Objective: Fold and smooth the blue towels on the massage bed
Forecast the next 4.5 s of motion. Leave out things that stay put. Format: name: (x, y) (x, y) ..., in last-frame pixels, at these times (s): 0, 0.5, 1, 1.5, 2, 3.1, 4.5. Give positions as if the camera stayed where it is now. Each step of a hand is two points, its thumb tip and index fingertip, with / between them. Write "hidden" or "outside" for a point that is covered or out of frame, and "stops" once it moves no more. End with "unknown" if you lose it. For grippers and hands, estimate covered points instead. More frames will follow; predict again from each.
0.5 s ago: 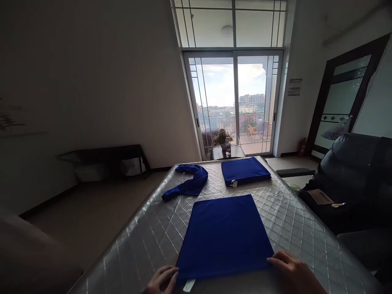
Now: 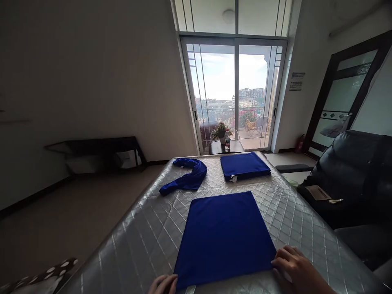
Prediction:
right hand: (277, 268)/(272, 272) (250, 244)/(254, 226) (252, 244)/(255, 226) (251, 239)/(254, 224) (244, 213)/(248, 202) (242, 204)/(244, 195) (244, 202)/(246, 193)

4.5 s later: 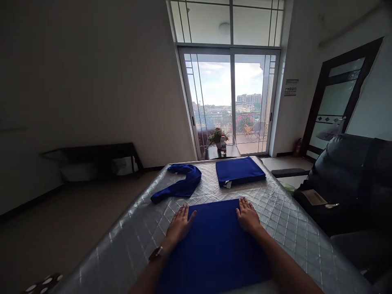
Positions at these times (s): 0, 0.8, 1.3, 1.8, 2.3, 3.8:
blue towel: (216, 241) (216, 241) (216, 241) (216, 237) (214, 240) (207, 259)
left hand: (194, 214)/(188, 206) (190, 216)/(182, 208) (240, 211)/(238, 202) (189, 210)/(188, 205) (185, 209)/(186, 209) (152, 194)/(154, 189)
right hand: (237, 210)/(240, 200) (238, 207)/(241, 198) (245, 204)/(244, 197) (246, 204)/(243, 197) (244, 197)/(245, 197) (267, 180)/(266, 180)

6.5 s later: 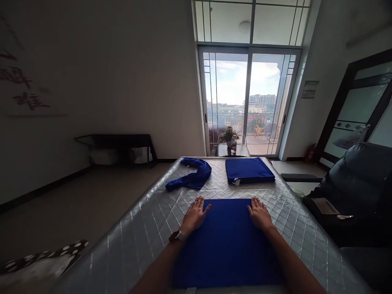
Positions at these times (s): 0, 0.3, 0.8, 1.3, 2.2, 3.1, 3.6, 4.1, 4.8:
left hand: (209, 207)/(205, 198) (209, 207)/(204, 198) (210, 207)/(205, 197) (209, 208)/(203, 198) (233, 210)/(227, 200) (208, 209)/(200, 199) (253, 216)/(248, 205) (205, 217)/(199, 206) (208, 216)/(199, 205)

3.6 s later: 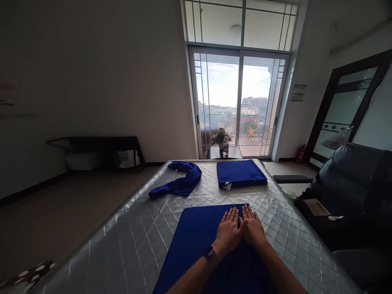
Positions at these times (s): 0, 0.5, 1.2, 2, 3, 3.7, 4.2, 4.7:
left hand: (245, 223)/(240, 211) (193, 227)/(187, 215) (195, 227)/(186, 213) (216, 235)/(211, 219) (219, 237)/(211, 219) (197, 270)/(195, 241) (202, 270)/(199, 241) (225, 286)/(225, 250)
right hand: (241, 220)/(243, 208) (240, 218)/(243, 208) (242, 230)/(245, 217) (243, 231)/(245, 217) (246, 254)/(249, 236) (247, 254)/(248, 236) (247, 271)/(249, 248) (246, 276)/(249, 252)

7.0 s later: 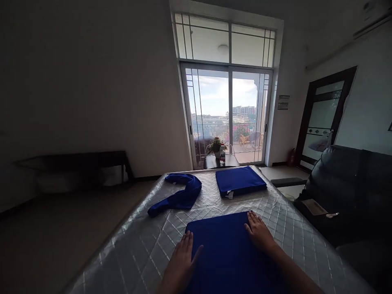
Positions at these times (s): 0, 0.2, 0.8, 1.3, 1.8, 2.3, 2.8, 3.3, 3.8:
left hand: (200, 249)/(192, 234) (198, 248)/(190, 234) (254, 229)/(247, 218) (203, 230)/(194, 222) (203, 233)/(193, 223) (213, 227)/(201, 219) (236, 227)/(228, 217) (205, 230)/(196, 221) (204, 231)/(196, 220)
right hand: (245, 224)/(248, 214) (245, 226)/(248, 214) (248, 228)/(247, 215) (246, 226)/(247, 214) (244, 222)/(246, 212) (244, 223)/(245, 211) (245, 223)/(246, 212) (244, 222)/(245, 212) (246, 232)/(248, 219)

